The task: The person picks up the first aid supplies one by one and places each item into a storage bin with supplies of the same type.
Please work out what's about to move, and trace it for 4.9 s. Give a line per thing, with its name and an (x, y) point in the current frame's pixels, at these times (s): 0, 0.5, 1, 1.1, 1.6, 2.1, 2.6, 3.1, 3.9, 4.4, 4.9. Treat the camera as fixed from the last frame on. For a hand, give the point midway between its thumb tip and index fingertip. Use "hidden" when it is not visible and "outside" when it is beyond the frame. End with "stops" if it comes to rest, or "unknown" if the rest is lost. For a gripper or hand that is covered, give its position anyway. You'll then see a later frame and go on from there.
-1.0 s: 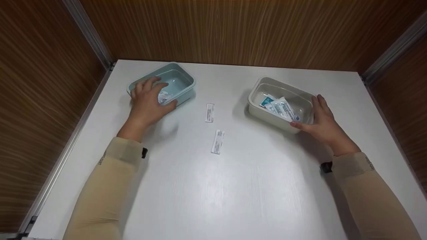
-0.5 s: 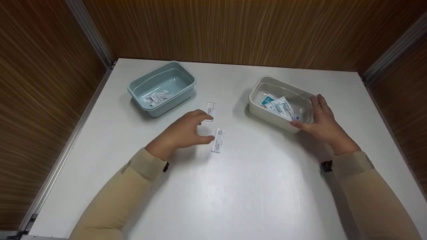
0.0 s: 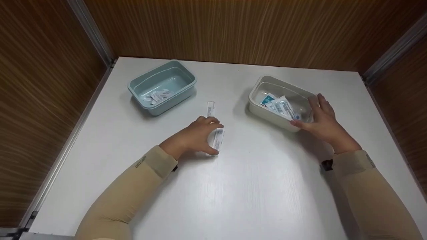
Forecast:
white wrapped adhesive bandage: (218, 139) (219, 140) (220, 141) (220, 141) (218, 132) (193, 99) (165, 79) hidden hidden hidden hidden
left hand: (224, 138) (222, 138) (223, 139) (223, 139) (223, 128) (199, 98) (171, 77) (163, 76) (203, 89) (217, 106) (216, 109)

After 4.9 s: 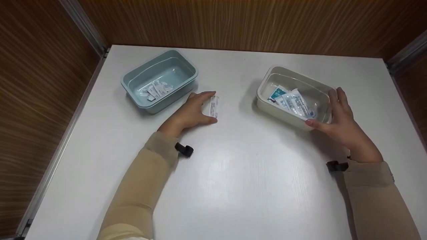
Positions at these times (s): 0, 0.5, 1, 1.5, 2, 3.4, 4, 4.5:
white wrapped adhesive bandage: (213, 107) (212, 109) (210, 100) (211, 100) (212, 103) (212, 98) (173, 77) (159, 74)
left hand: (220, 105) (218, 106) (217, 105) (216, 97) (217, 100) (220, 95) (181, 73) (164, 67)

